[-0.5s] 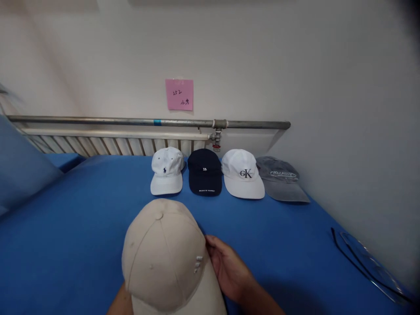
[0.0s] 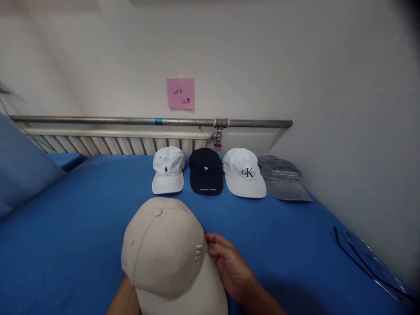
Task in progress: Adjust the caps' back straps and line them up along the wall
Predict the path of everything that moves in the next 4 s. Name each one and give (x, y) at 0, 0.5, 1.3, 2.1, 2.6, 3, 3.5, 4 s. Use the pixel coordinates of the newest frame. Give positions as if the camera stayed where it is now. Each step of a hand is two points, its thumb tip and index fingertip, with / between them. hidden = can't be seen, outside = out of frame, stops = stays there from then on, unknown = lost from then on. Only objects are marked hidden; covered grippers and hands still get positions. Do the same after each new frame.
beige baseball cap: (169, 256) (193, 242) (197, 236) (202, 252) stops
right hand: (210, 251)/(203, 238) (224, 241)/(219, 228) (227, 234)/(226, 226) (230, 223)/(228, 225) (230, 225)/(230, 225) (227, 223)/(226, 224) (230, 222)/(227, 223) (235, 221)/(232, 224)

